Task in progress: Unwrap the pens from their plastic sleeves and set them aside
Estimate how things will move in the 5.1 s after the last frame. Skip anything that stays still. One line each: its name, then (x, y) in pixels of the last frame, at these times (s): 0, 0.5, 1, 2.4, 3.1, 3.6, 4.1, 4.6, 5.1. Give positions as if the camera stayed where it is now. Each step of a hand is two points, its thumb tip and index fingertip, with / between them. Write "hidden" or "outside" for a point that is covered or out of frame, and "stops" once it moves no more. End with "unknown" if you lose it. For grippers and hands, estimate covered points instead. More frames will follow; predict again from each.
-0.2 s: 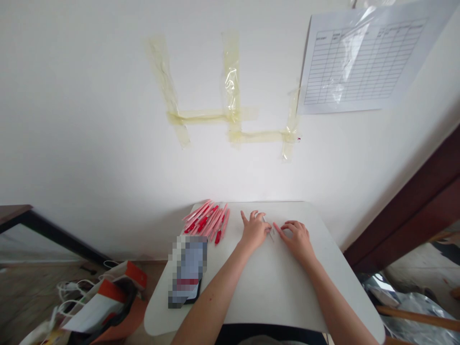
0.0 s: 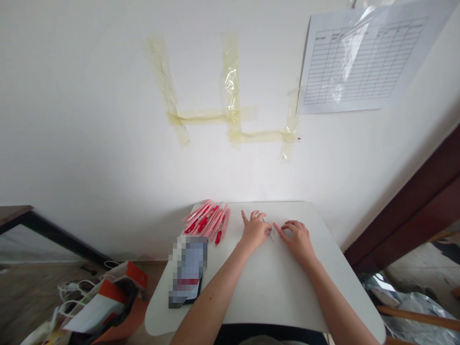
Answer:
white ink refill: (270, 234) (271, 231) (271, 230) (256, 231) (259, 233) (259, 235) stops
left hand: (268, 232)/(272, 232) (268, 230)/(271, 233) (266, 228)/(271, 229) (251, 232)/(253, 233) (254, 236)/(256, 236) (255, 236)/(256, 236) (257, 237)/(258, 236) stops
right hand: (279, 229)/(281, 229) (280, 229)/(282, 229) (279, 229)/(282, 228) (277, 232)/(275, 233) (275, 232)/(273, 232) (274, 232)/(271, 232) (270, 235)/(268, 233) (267, 238)/(265, 236) (268, 238)/(266, 238)

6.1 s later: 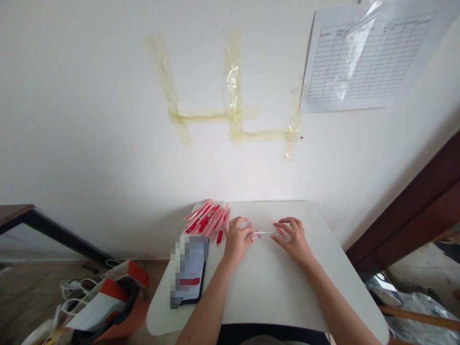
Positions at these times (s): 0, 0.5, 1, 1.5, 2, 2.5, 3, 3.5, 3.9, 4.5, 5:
white ink refill: (260, 233) (257, 229) (257, 228) (258, 230) (262, 235) (265, 236) (278, 227) (274, 222) stops
red pen front barrel: hidden (278, 228) (276, 228) (274, 230) (269, 234) (271, 236) (283, 229) (283, 230) (282, 229) hidden hidden
right hand: (274, 235)/(274, 225) (282, 230)/(282, 230) (281, 230)/(280, 228) (279, 231)/(277, 229) (273, 236)/(271, 233) (270, 238)/(268, 236) (281, 227)/(282, 228) (282, 228)/(284, 229) (281, 229)/(282, 225) (270, 234)/(267, 232) (273, 233)/(271, 231)

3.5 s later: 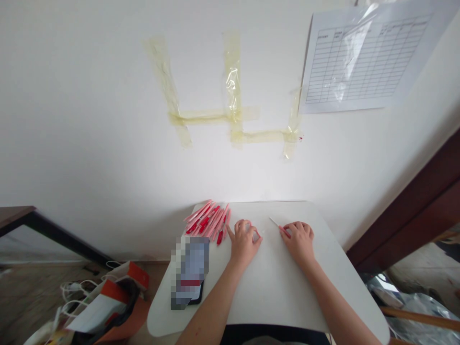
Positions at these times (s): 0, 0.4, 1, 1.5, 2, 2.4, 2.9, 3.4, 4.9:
left hand: (260, 239)/(257, 234) (260, 236)/(257, 237) (258, 235)/(257, 237) (259, 236)/(259, 236) (261, 238)/(261, 237) (260, 238)/(261, 238) (260, 237)/(261, 238) (263, 238)/(263, 238) (263, 240)/(265, 240)
right hand: (282, 229)/(284, 229) (281, 230)/(282, 225) (271, 234)/(267, 233) (274, 234)/(271, 232) (273, 235)/(270, 232) (273, 235)/(269, 233) (273, 235)/(270, 233) (270, 237)/(266, 235) (269, 240)/(269, 232)

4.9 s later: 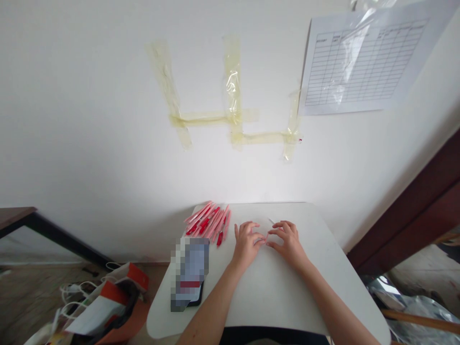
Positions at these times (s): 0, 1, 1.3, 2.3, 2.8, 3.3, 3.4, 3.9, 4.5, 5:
left hand: (263, 242)/(265, 242) (254, 239)/(260, 235) (247, 241)/(256, 235) (250, 238)/(255, 235) (252, 237)/(255, 236) (256, 239)/(257, 237) (256, 239)/(258, 237) (258, 239)/(259, 238) (258, 239)/(259, 237) (255, 232)/(256, 231)
right hand: (269, 241)/(269, 233) (272, 241)/(270, 234) (273, 241)/(270, 235) (272, 240)/(272, 234) (275, 236)/(275, 238) (274, 237)/(272, 237) (273, 238)/(271, 237) (270, 239)/(270, 235) (272, 238)/(269, 236) (283, 232)/(284, 228)

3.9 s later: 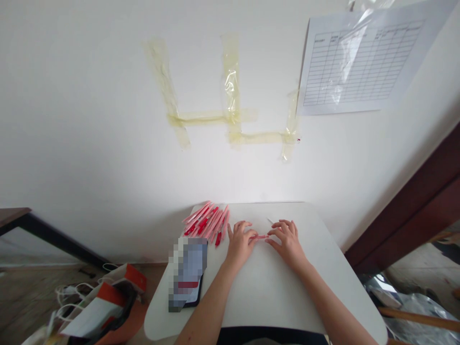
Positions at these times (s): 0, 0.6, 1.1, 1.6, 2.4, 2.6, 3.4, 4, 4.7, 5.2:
white ink refill: (272, 223) (272, 223) (272, 223) (272, 223) (272, 223) (272, 223) (268, 225) (267, 228) (265, 233) hidden
red pen front barrel: hidden hidden (283, 231) (283, 231) (283, 231) (283, 232) (279, 230) (279, 231) (276, 233) (271, 234)
red pen rear barrel: (259, 238) (259, 236) (255, 230) (255, 227) (256, 230) (256, 230) (254, 230) (253, 230) (255, 233) (259, 234)
left hand: (256, 239)/(258, 238) (256, 239)/(258, 237) (254, 232)/(255, 231) (254, 230)/(254, 228) (255, 232)/(257, 230) (255, 231)/(257, 229) (253, 233)/(254, 230) (251, 233)/(252, 231) (253, 235)/(253, 233) (256, 237)/(256, 236)
right hand: (269, 239)/(269, 235) (270, 238)/(267, 236) (282, 232)/(282, 228) (282, 230)/(284, 230) (282, 230)/(284, 230) (282, 230)/(283, 230) (280, 230)/(279, 229) (281, 233)/(279, 230) (278, 235)/(275, 232) (274, 236)/(271, 233)

